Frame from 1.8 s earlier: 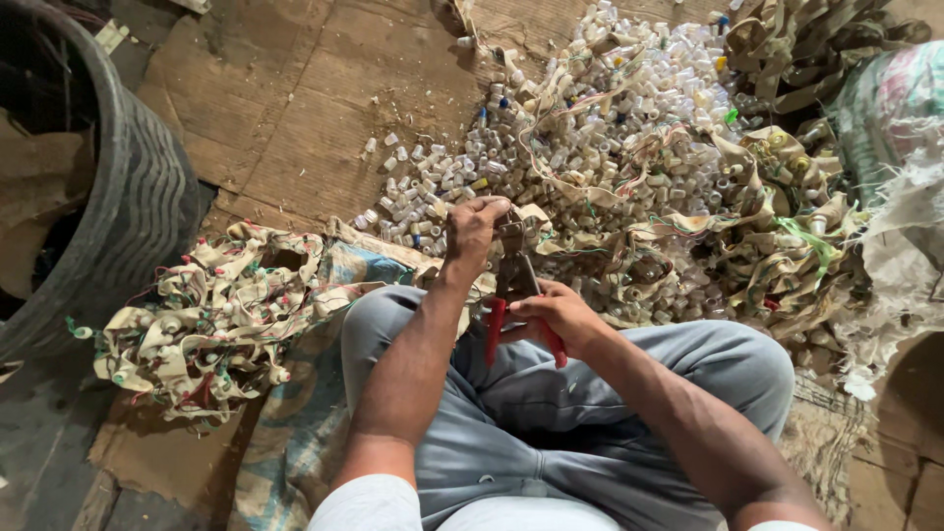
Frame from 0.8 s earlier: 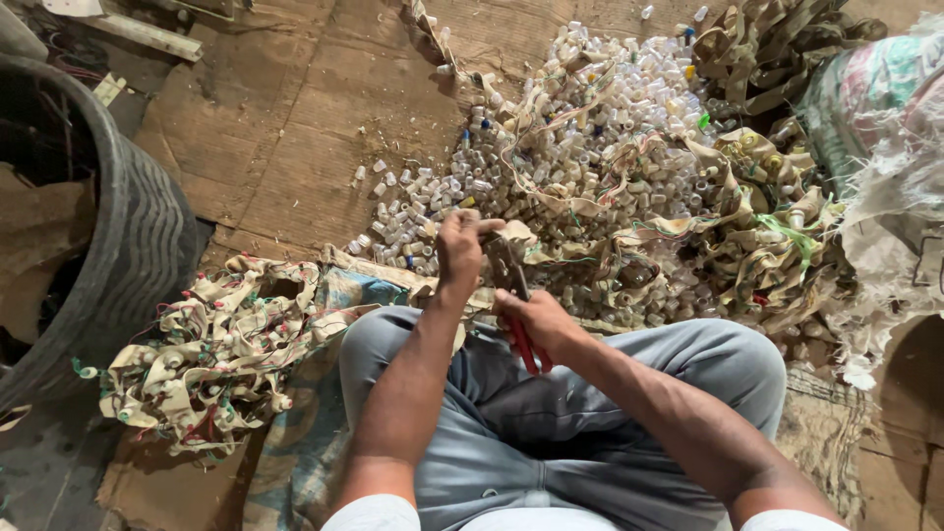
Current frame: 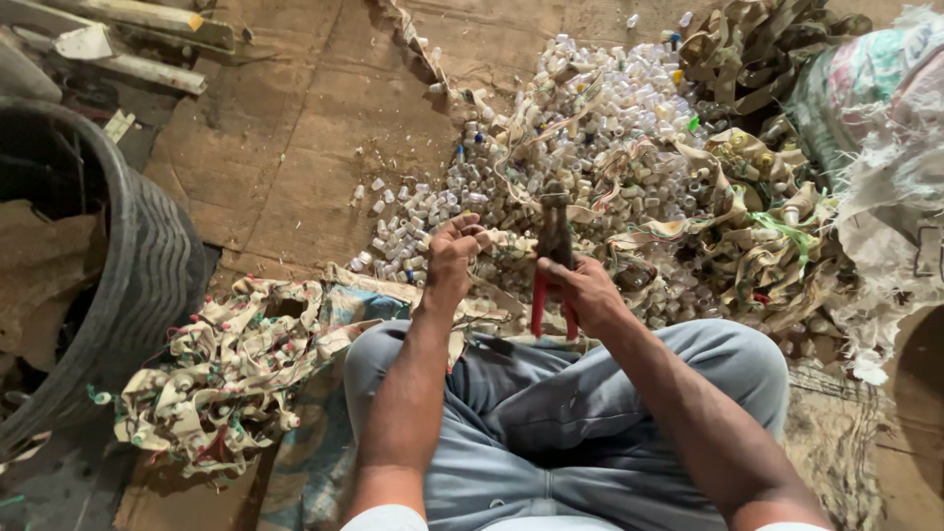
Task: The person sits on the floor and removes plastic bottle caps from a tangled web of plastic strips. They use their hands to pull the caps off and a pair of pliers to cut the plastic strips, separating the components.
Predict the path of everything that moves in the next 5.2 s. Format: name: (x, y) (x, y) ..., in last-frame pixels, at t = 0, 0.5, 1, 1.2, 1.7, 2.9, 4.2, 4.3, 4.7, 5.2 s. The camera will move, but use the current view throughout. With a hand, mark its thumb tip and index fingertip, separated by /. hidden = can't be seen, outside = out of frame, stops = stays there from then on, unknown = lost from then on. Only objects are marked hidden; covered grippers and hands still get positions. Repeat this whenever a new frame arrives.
red-handled pliers: (555, 260) (559, 241) (562, 235) (575, 231) (556, 233) (537, 276) (516, 298) (517, 300) (528, 292) (573, 242)
long beige plastic strip with caps: (504, 240) (514, 257) (526, 256) (529, 252) (531, 257) (500, 249) (527, 253) (527, 253) (484, 245) (511, 275)
left hand: (480, 238)/(479, 217) (501, 257)/(511, 237) (520, 257)/(517, 250) (514, 260)/(515, 238) (517, 251)/(520, 252) (478, 231)/(484, 227) (495, 231)/(507, 226) (492, 227)/(503, 225) (457, 217)/(465, 213) (511, 248)/(502, 217)
right hand: (544, 260)/(539, 267) (532, 252)/(545, 245) (541, 247)/(552, 233) (552, 241)/(563, 230) (535, 248)/(547, 239) (526, 266)/(524, 272) (500, 287)/(497, 305) (497, 288)/(499, 309) (516, 298)/(522, 309) (566, 245)/(561, 250)

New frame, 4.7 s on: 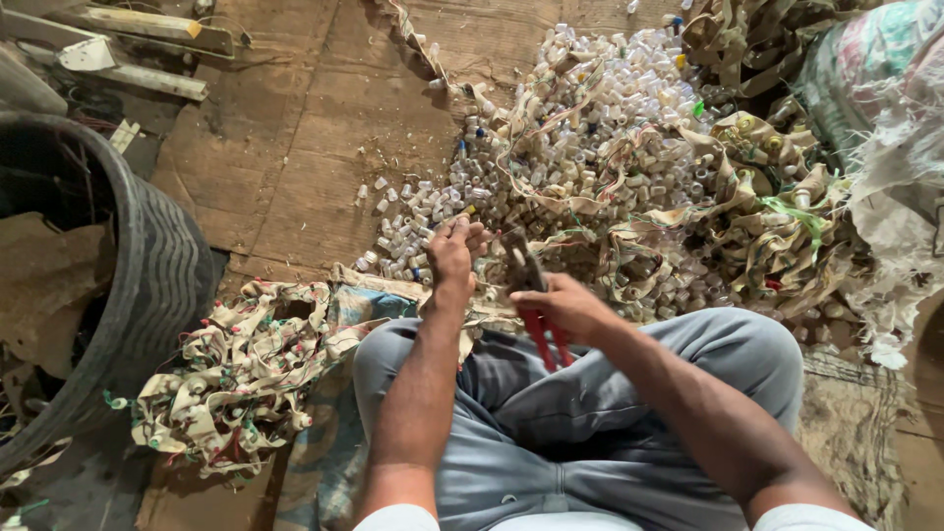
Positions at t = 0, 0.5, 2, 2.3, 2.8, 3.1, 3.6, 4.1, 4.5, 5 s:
red-handled pliers: (533, 292) (577, 240) (634, 196) (653, 195) (584, 215) (617, 198) (584, 249) (563, 236) (561, 267) (548, 263)
long beige plastic strip with caps: (490, 248) (518, 276) (548, 280) (520, 224) (569, 245) (566, 237) (540, 244) (528, 229) (516, 224) (516, 223)
left hand: (461, 221)/(469, 216) (516, 249)/(506, 219) (506, 320)/(502, 294) (372, 232)/(369, 224) (565, 260)/(573, 225) (544, 250)/(550, 231) (533, 232)/(538, 224) (522, 224)/(526, 220) (505, 216)/(502, 212) (509, 220)/(507, 215)
right hand: (520, 299)/(527, 309) (569, 243)/(565, 249) (599, 208)/(617, 208) (620, 205)/(637, 207) (568, 241)/(577, 213) (592, 226)/(607, 203) (568, 253)/(576, 243) (571, 273)/(572, 260) (559, 300)/(563, 282) (551, 301)/(557, 284)

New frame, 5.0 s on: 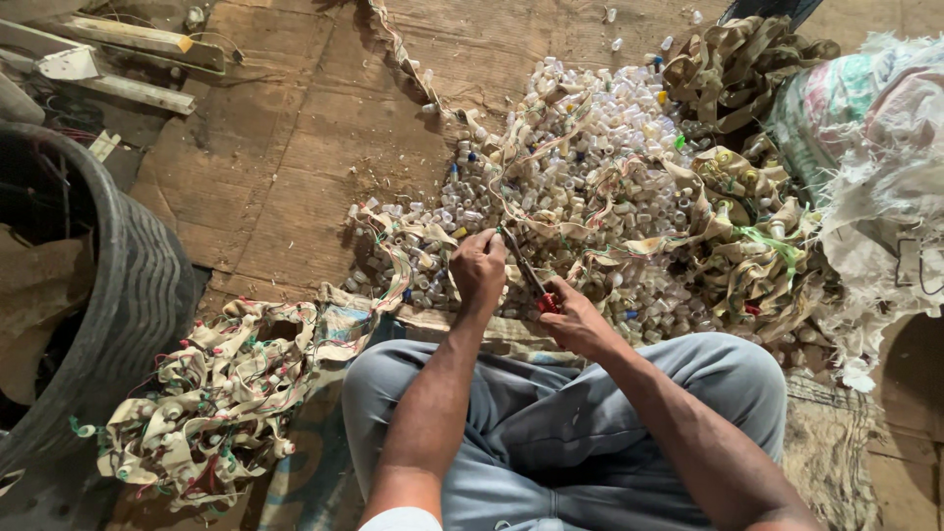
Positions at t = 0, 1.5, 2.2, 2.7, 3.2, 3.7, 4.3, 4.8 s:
red-handled pliers: (533, 279) (545, 273) (565, 250) (548, 259) (565, 237) (535, 251) (558, 256) (576, 255)
long beige plastic strip with caps: (501, 239) (504, 260) (516, 272) (512, 262) (521, 259) (518, 270) (535, 271) (538, 273)
left hand: (495, 236)/(493, 231) (483, 231)/(488, 232) (484, 228)/(490, 228) (475, 228)/(465, 215) (523, 269)/(521, 260) (522, 266)/(509, 255) (532, 269)/(535, 258) (542, 275)/(534, 273)
right hand: (535, 316)/(541, 300) (534, 282)/(543, 297) (543, 283)/(555, 250) (541, 282)/(543, 265) (547, 273)/(559, 247) (534, 284)/(532, 253) (539, 271)/(548, 255) (550, 263)/(565, 258)

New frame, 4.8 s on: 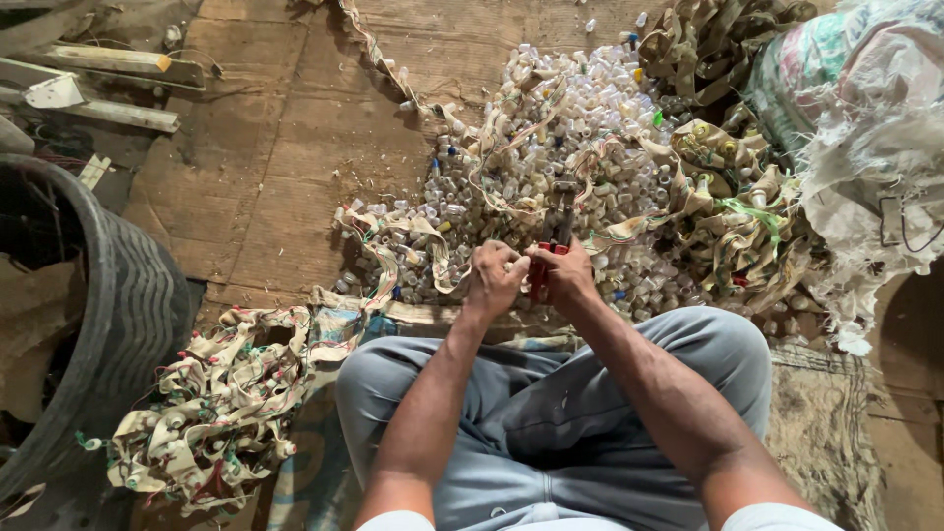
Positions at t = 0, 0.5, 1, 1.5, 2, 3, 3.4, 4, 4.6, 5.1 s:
red-handled pliers: (556, 239) (528, 253) (535, 281) (525, 274) (526, 276) (543, 269) (539, 249) (502, 236) (525, 242) (533, 224)
long beige plastic strip with caps: (521, 260) (504, 264) (494, 261) (497, 262) (497, 263) (502, 259) (498, 260) (491, 246) stops
left hand: (524, 261)/(517, 260) (486, 235)/(487, 234) (476, 235)/(473, 233) (480, 239)/(475, 230) (473, 250)/(481, 238) (472, 227)/(472, 222) (468, 224)/(469, 222) (483, 235)/(488, 239) (499, 260)/(505, 258) (496, 265)/(499, 246)
right hand: (531, 249)/(547, 243) (526, 262)/(523, 251) (535, 300)/(541, 289) (541, 303)/(541, 285) (542, 304)/(542, 292) (536, 279)/(547, 292) (535, 268)/(530, 253) (511, 270)/(501, 229) (521, 261)/(520, 236) (529, 257)/(528, 225)

